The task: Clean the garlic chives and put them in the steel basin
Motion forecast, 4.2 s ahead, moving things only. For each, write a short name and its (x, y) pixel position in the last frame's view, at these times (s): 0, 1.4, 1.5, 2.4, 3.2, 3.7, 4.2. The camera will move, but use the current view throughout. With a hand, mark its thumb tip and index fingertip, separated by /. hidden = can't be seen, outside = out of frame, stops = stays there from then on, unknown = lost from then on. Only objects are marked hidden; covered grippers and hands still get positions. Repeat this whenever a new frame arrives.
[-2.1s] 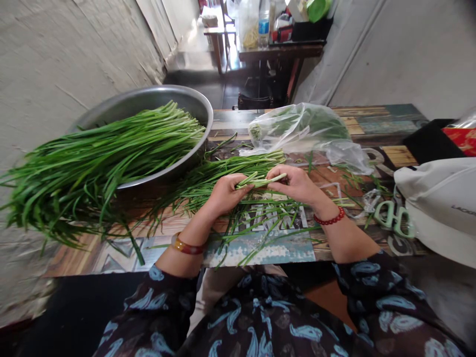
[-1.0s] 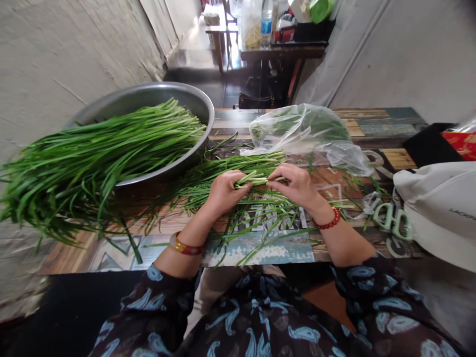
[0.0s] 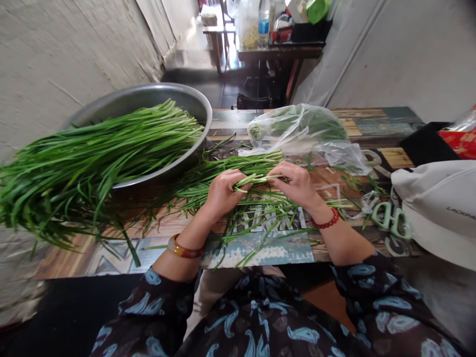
small bunch of garlic chives: (239, 183) (242, 181) (241, 181) (233, 171) (241, 183) (234, 175) (236, 180)
left hand: (250, 183)/(246, 191) (248, 182)/(245, 190) (249, 182)/(247, 188) (243, 171)/(244, 177) (260, 189)/(253, 192) (246, 174)/(245, 183) (252, 179)/(252, 184)
right hand: (266, 178)/(267, 181) (278, 176)/(282, 169) (277, 173)/(277, 167) (284, 167)/(282, 168) (269, 176)/(270, 179) (275, 177)/(277, 183) (273, 182)/(270, 185)

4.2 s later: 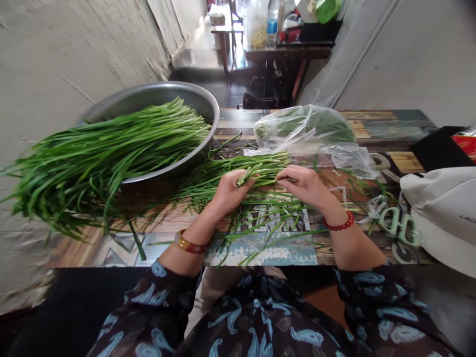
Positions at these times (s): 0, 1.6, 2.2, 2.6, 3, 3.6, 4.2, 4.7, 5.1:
small bunch of garlic chives: (242, 179) (236, 171) (238, 174) (241, 176) (239, 174) (248, 182) (247, 184) (241, 174) (233, 169)
left hand: (258, 178)/(257, 184) (250, 171)/(249, 178) (252, 174)/(252, 179) (258, 178)/(258, 177) (257, 176)/(255, 177) (266, 185)/(263, 191) (264, 187)/(249, 196) (251, 174)/(247, 185) (244, 167)/(243, 179)
right hand: (278, 182)/(275, 185) (289, 173)/(287, 173) (289, 166)/(288, 172) (282, 170)/(281, 178) (287, 166)/(284, 168) (277, 178)/(274, 175) (268, 183)/(268, 186) (292, 162)/(291, 173) (285, 183)/(286, 187)

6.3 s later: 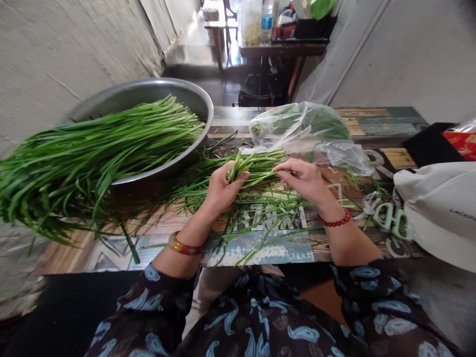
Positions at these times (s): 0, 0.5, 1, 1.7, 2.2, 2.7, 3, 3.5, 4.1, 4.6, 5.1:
small bunch of garlic chives: (234, 173) (242, 179) (236, 174) (245, 179) (245, 179) (239, 175) (233, 170) (244, 178) (228, 167) (215, 161) (209, 157)
stripped chive leaf scraps: (266, 213) (266, 213) (266, 213) (266, 213) (266, 213) (266, 213) (266, 213) (266, 213) (266, 213) (263, 215) (280, 211)
left hand: (249, 172)/(246, 176) (258, 184)/(255, 187) (255, 174)/(257, 178) (261, 186)/(255, 190) (259, 185)/(254, 187) (255, 176)/(246, 189) (251, 172)/(244, 184) (259, 182)/(248, 195) (247, 168)/(246, 176) (238, 160)/(236, 168) (231, 153)/(228, 162)
right hand: (278, 173)/(272, 174) (271, 180)/(268, 180) (274, 179)/(269, 183) (268, 176)/(268, 175) (261, 183)/(263, 182) (280, 169)/(282, 174) (283, 171)/(287, 181) (267, 177)/(267, 180) (274, 180)/(268, 183) (246, 232)/(236, 207) unknown

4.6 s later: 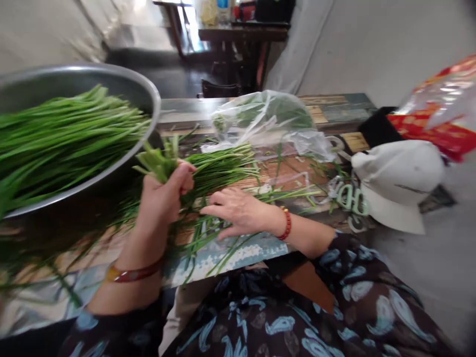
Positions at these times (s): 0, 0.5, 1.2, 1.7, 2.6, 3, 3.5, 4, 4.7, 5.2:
small bunch of garlic chives: (164, 169) (152, 165) (166, 166) (191, 174) (191, 174) (215, 189) (173, 170) (187, 174) (206, 185) (208, 186)
stripped chive leaf scraps: (231, 220) (248, 213) (272, 203) (253, 209) stops
left hand: (193, 164)/(194, 172) (180, 157)/(181, 168) (194, 164)/(194, 171) (211, 178)/(211, 181) (210, 176)/(215, 178) (227, 192)/(220, 202) (200, 171)/(201, 173) (207, 175)/(211, 178) (226, 186)/(229, 187) (227, 189)/(218, 199)

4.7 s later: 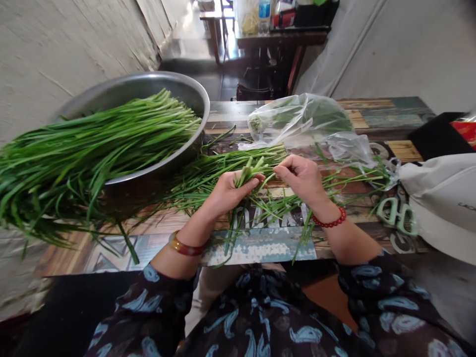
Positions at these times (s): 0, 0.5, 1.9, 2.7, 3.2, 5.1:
left hand: (263, 180)/(263, 182) (263, 184)/(252, 192) (261, 183)/(253, 190) (261, 183)/(250, 195) (268, 190)/(259, 202) outside/(178, 31)
right hand: (273, 167)/(279, 175) (285, 156)/(286, 171) (269, 174)/(274, 181) (267, 177)/(268, 178) (263, 178)/(261, 175) (217, 167)/(217, 169)

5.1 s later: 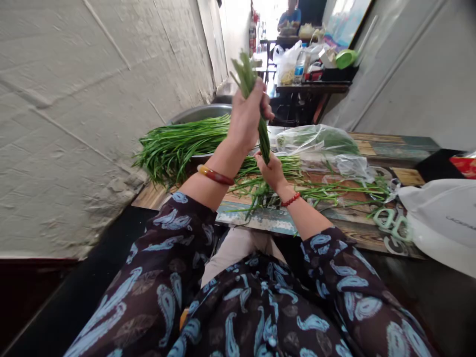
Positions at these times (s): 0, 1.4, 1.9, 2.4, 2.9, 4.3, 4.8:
small bunch of garlic chives: (260, 119) (225, 125) (204, 135) (200, 135) stops
loose pile of untrimmed garlic chives: (257, 167) (257, 167) (257, 167) (267, 169) (269, 168) (270, 168) (272, 161)
left hand: (261, 75)/(263, 94) (237, 101)/(238, 98) (222, 138)/(215, 125) (265, 174)/(268, 162) (256, 197)/(261, 190) (257, 175)/(263, 169) (266, 167)/(269, 159)
right hand: (255, 155)/(253, 159) (248, 187)/(249, 189) (250, 187)/(249, 187) (246, 200)/(248, 193) (297, 165)/(292, 161) (303, 156)/(303, 151) (320, 153)/(317, 151)

